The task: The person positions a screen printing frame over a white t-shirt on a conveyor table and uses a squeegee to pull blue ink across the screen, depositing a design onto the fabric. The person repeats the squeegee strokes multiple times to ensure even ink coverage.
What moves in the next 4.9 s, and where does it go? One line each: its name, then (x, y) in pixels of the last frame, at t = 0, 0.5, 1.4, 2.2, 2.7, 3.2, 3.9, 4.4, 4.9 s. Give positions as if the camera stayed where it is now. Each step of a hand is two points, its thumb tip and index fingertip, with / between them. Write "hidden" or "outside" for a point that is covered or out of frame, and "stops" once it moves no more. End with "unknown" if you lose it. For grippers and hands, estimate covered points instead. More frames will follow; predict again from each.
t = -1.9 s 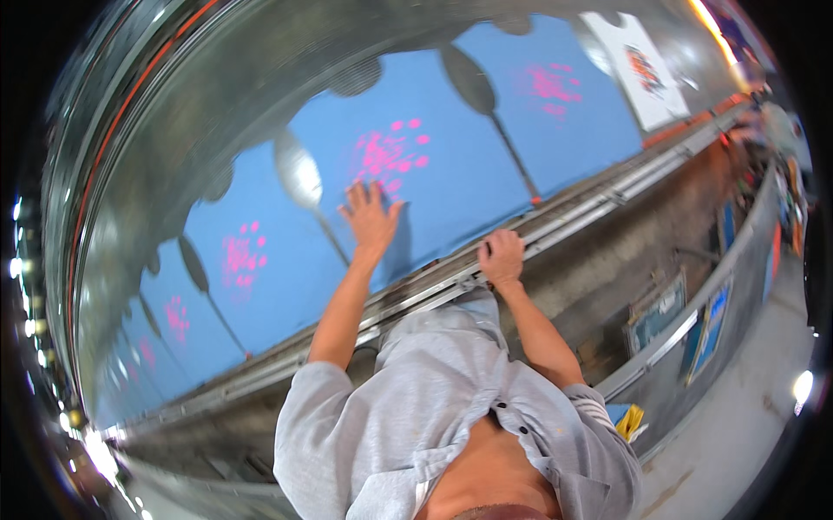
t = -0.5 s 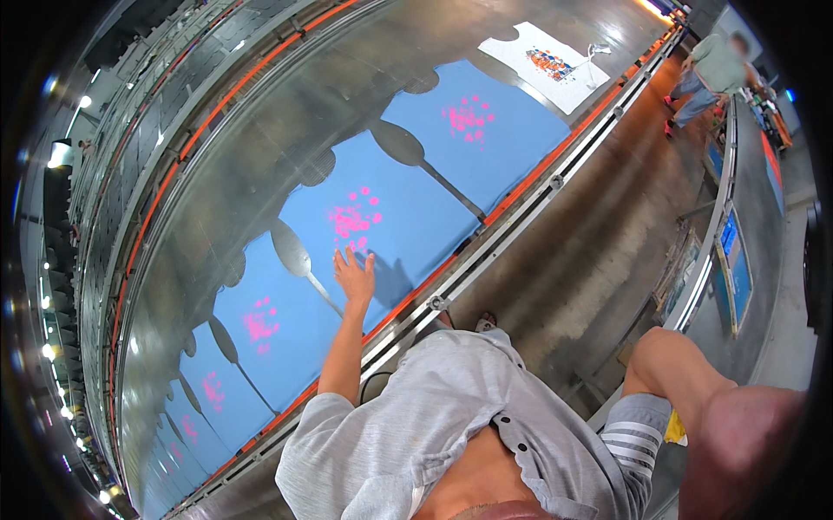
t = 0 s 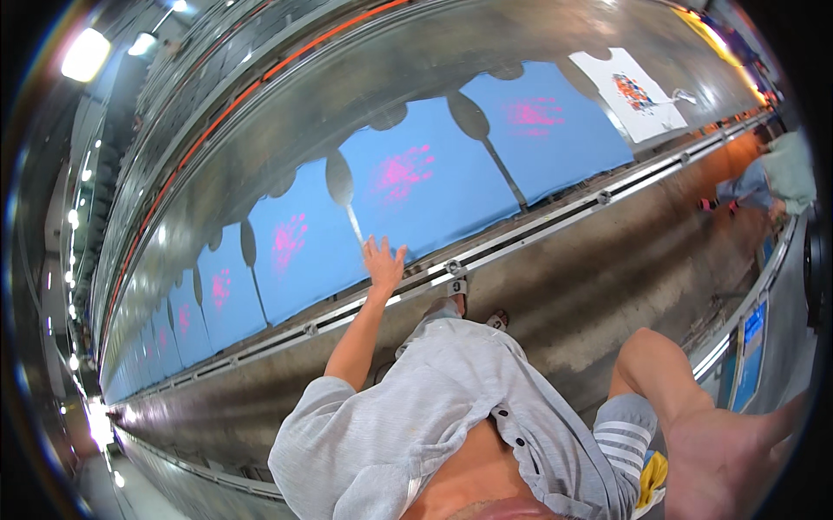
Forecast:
left hand: (403, 250)/(383, 237) (410, 206)/(397, 192) (411, 202)/(402, 184) (376, 318)/(372, 301) (333, 312)/(325, 292) (321, 313)/(318, 290) unknown

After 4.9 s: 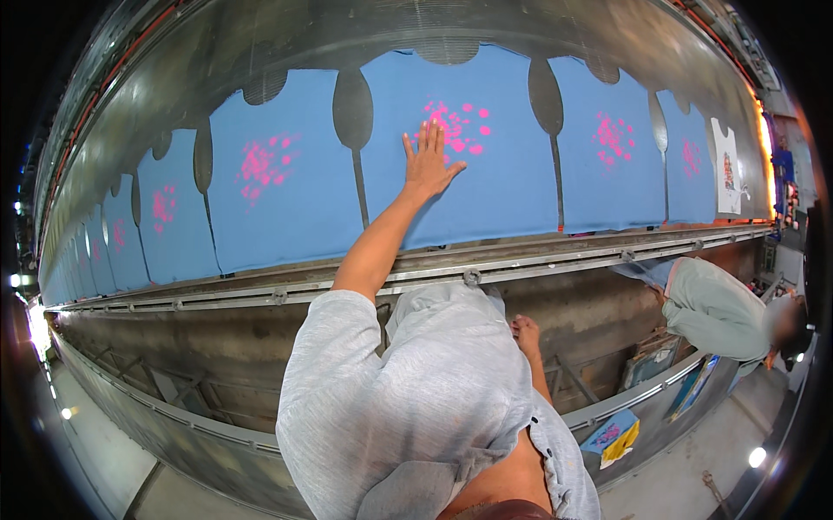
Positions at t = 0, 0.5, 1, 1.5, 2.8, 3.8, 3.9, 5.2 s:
metal screen printing frame with blue mesh: (692, 386) (692, 386) (692, 386) (692, 386) (692, 386) (733, 339) (738, 329) (777, 221)
wooden squeegee with blue-inked blade: hidden hidden hidden hidden (710, 349) (723, 335) (728, 326) (763, 216)
left hand: (464, 163)/(439, 126) (456, 150)/(435, 118) (475, 232)/(469, 205) (536, 387)/(544, 371) (698, 312)/(697, 299) (746, 266)/(739, 264) (751, 263)/(744, 263) (764, 258)/(760, 239)
right hand: (516, 315)/(512, 318) (516, 312)/(512, 311) (506, 332)/(501, 330) (531, 371)/(525, 370) (692, 374)/(680, 369) (712, 361)/(711, 363) (718, 353)/(716, 354) (771, 211)/(767, 204)

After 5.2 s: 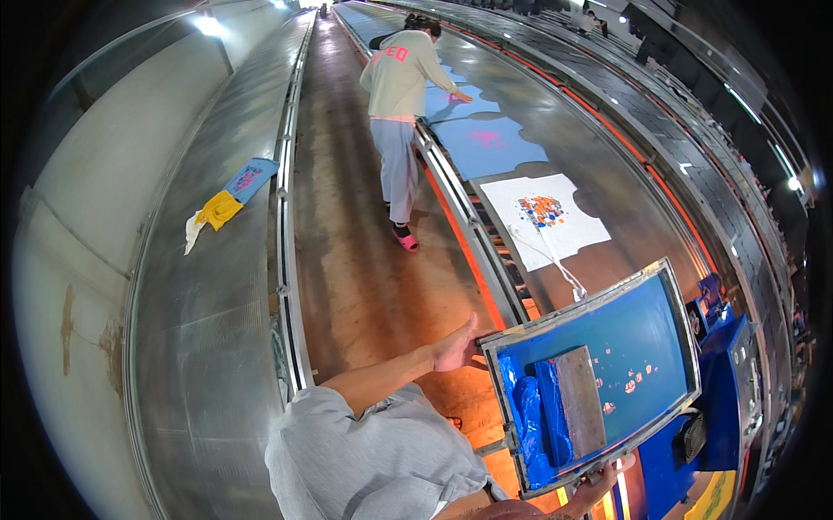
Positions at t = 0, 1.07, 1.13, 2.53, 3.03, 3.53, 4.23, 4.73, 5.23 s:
metal screen printing frame with blue mesh: (595, 377) (543, 339) (544, 341) (578, 354) (587, 385) (593, 412) (587, 435) (586, 415) (580, 406)
wooden squeegee with blue-inked blade: (571, 404) (539, 375) (540, 378) (554, 399) (555, 421) (558, 438) (554, 451) (562, 434) (561, 422)
left hand: (473, 311)/(506, 333) (372, 286)/(430, 309) (371, 283)/(431, 307) (414, 279)/(463, 320) (454, 276)/(491, 328) (491, 299)/(513, 353) (525, 372)/(513, 379) (529, 362)/(497, 374) (525, 349)/(505, 371)
right hand: (610, 464)/(610, 450) (618, 444)/(622, 428) (624, 442)/(625, 426) (625, 481)/(629, 459) outside/(604, 510) outside outside/(581, 518) (599, 487)/(603, 479) (599, 469)/(604, 462)

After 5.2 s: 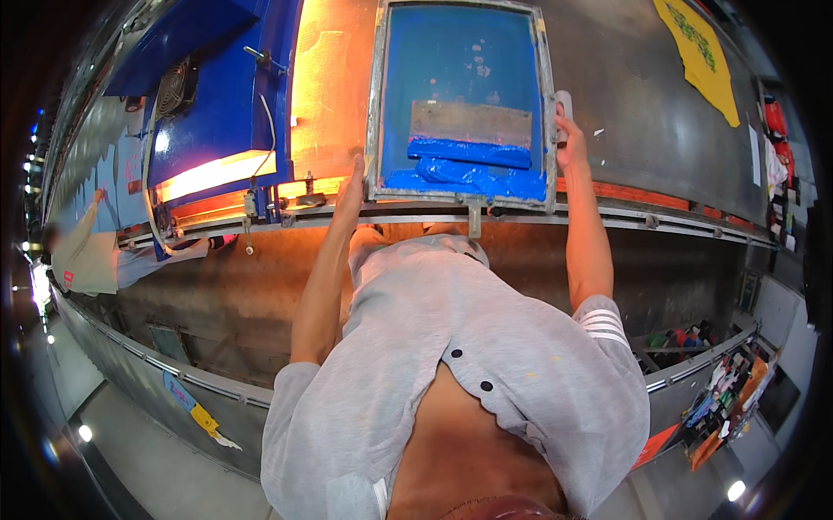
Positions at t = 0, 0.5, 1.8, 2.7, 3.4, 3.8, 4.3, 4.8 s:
metal screen printing frame with blue mesh: (461, 101) (482, 105) (491, 108) (489, 110) (492, 116) stops
wooden squeegee with blue-inked blade: (470, 131) (492, 137) (501, 162) (478, 156) (505, 206) (512, 159) (494, 173) (502, 207)
left hand: (353, 157)/(375, 184) (390, 167)/(399, 194) (501, 171)/(501, 158) (474, 158)/(476, 152) (504, 214)/(517, 200) (510, 161)/(510, 153) (494, 169)/(498, 163) (499, 217)/(511, 201)
right hand: (558, 116)/(552, 102) (570, 128)/(565, 113) (568, 122)/(561, 117) stops

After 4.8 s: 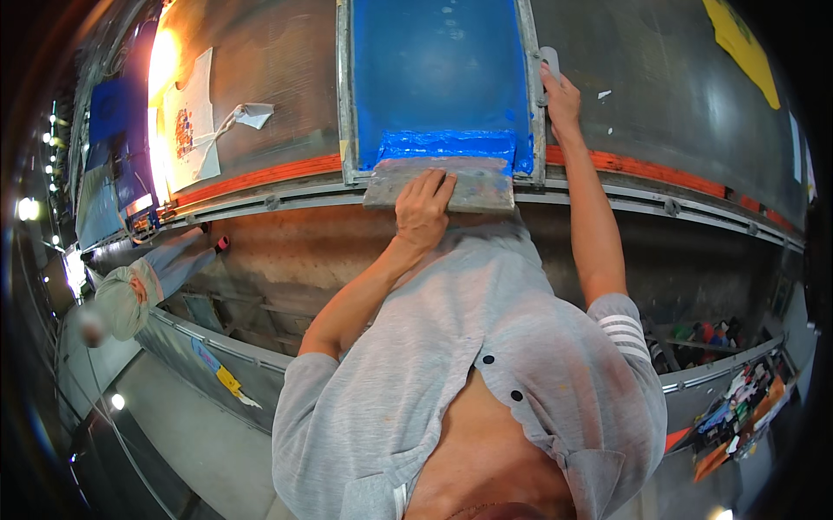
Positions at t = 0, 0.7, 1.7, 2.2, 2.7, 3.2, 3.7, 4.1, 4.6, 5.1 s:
metal screen printing frame with blue mesh: (440, 71) (441, 71) (443, 68) (461, 34) (256, 62) (189, 153) (182, 133) (175, 128) (179, 151) (182, 151)
wooden squeegee with blue-inked blade: (440, 183) (441, 133) (366, 139) (320, 161) (223, 233) (203, 263) (159, 230) (140, 202) (146, 207) (135, 203)
left hand: (437, 197)/(451, 176) (429, 131)/(439, 124) (378, 176)/(370, 153) (279, 175)/(308, 153) (199, 245)/(217, 220) (193, 274)/(199, 257) (148, 239)/(159, 224) (129, 204)/(139, 195) (134, 211)/(146, 200) (128, 208)/(136, 199)
right hand: (542, 71)/(540, 65) (544, 71)/(541, 65) (542, 73)/(540, 66) (547, 46)/(544, 37) (348, 37)/(354, 7) (176, 114)/(184, 107) (170, 108)/(178, 91) (167, 118)/(177, 117) (175, 141)/(180, 140) (181, 140)/(188, 136)

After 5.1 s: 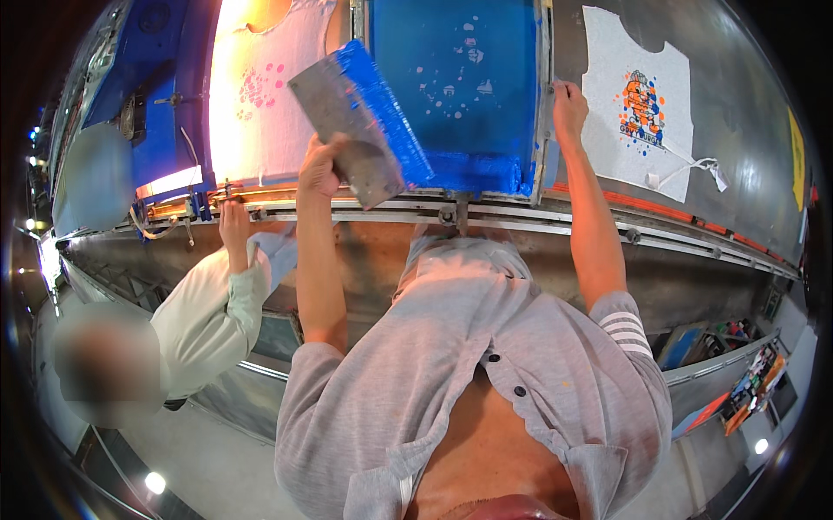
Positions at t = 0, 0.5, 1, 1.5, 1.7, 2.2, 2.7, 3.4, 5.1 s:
metal screen printing frame with blue mesh: (452, 78) (457, 79) (458, 86) (460, 90) stops
wooden squeegee with blue-inked blade: (359, 123) (464, 148) (454, 135) (472, 16) (468, 18) (468, 143) (468, 116) (468, 82) (458, 166)
left hand: (342, 129)/(351, 116) (451, 146)/(464, 135) (439, 130)/(445, 124) (434, 14)/(440, 9) (427, 21)/(431, 15) (429, 147)/(434, 142) (425, 118)/(430, 113) (425, 87)/(433, 79) (445, 168)/(450, 153)
right hand: (558, 82)/(556, 83) (554, 81)/(553, 83) (555, 84)/(557, 86) (504, 20)/(499, 13) (504, 19)/(496, 16) (505, 145)/(501, 144) (507, 121)/(504, 116) (504, 83)/(499, 80) (554, 92)/(555, 96)

